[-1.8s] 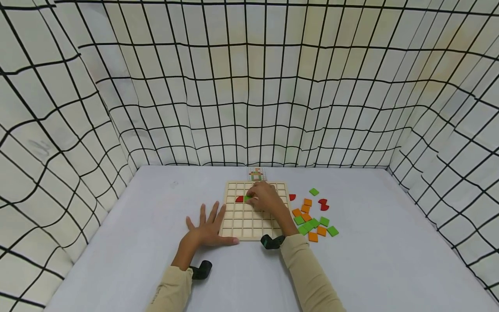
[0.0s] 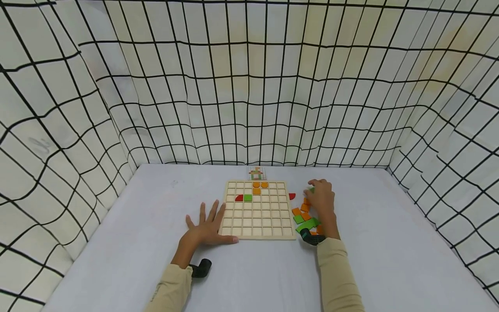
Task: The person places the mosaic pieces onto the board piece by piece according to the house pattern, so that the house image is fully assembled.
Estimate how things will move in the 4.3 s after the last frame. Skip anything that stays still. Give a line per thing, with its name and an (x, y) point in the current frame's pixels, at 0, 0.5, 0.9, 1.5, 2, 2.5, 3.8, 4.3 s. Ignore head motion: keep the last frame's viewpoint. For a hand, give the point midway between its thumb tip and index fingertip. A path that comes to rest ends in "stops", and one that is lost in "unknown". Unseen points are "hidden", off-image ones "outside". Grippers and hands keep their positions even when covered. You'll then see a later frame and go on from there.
green square tile: (313, 190) (313, 190) (311, 191) (309, 189) (299, 188) (282, 190) (257, 197) (256, 197)
right hand: (296, 187) (301, 190) (302, 192) (298, 189) (288, 188) (272, 190) (246, 197) (246, 197)

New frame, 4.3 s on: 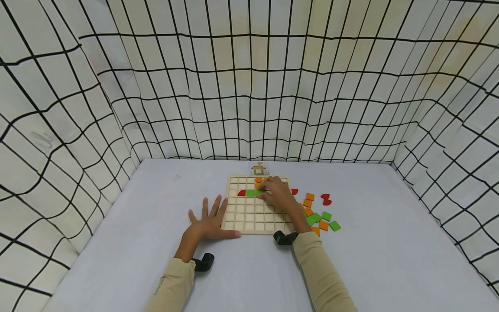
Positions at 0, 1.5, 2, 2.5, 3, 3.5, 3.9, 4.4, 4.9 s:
red quarter-circle tile: (295, 192) hidden hidden (295, 191) (295, 191) (298, 190) (297, 190) (296, 189) (285, 188)
right hand: (248, 192) (262, 186) (280, 185) (284, 191) (283, 192) (286, 190) (284, 191) (283, 190) (272, 188)

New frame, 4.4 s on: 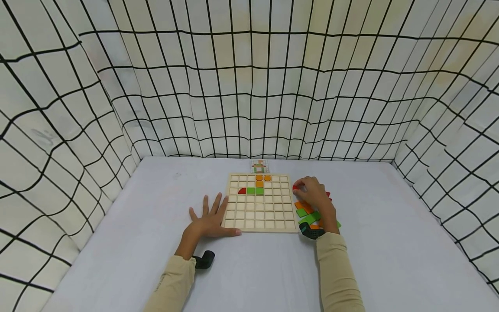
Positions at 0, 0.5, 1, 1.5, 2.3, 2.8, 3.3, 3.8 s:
red quarter-circle tile: (296, 187) (285, 186) (272, 187) (269, 189) stops
right hand: (284, 188) (273, 186) (259, 189) (256, 190) (256, 190) (261, 186) (283, 182) (310, 187)

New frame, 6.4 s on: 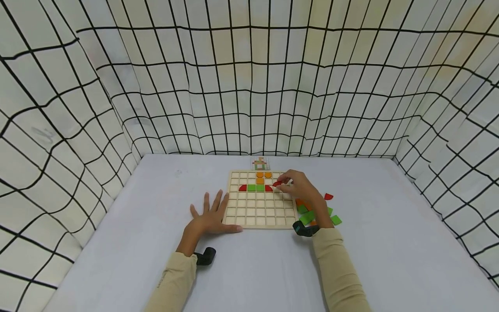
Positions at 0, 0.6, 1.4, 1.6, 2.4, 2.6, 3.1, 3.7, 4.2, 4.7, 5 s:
red quarter-circle tile: (278, 184) (252, 189) (234, 195) stops
right hand: (268, 184) (242, 190) (225, 195) (225, 195) (225, 195) (225, 195) (226, 195) (240, 188) (260, 182) (287, 181) (296, 186)

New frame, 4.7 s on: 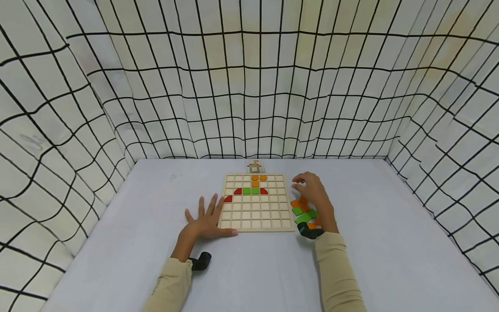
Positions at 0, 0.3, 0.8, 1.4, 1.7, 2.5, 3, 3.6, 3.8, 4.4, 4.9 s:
orange square tile: (306, 193) (306, 193) (306, 193) (306, 190) (306, 190) (276, 190) (257, 195) (240, 198) stops
right hand: (282, 184) (291, 188) (295, 191) (296, 191) (295, 191) (265, 190) (245, 197) (229, 198) stops

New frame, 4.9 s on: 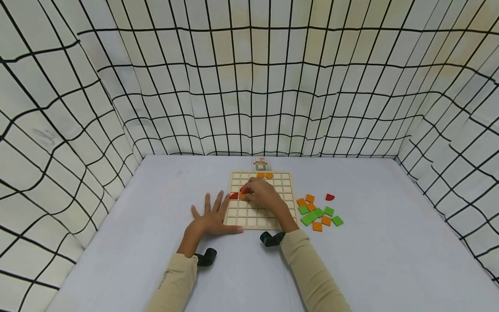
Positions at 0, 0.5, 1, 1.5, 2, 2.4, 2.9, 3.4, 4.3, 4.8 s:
orange square tile: (310, 198) (310, 198) (310, 198) (310, 198) (310, 197) (310, 197) (310, 196) (310, 193) (285, 190) (267, 195)
right hand: (233, 195) (233, 194) (242, 192) (262, 188) (286, 190) (295, 195) (297, 195) (297, 193) (273, 191) (255, 195)

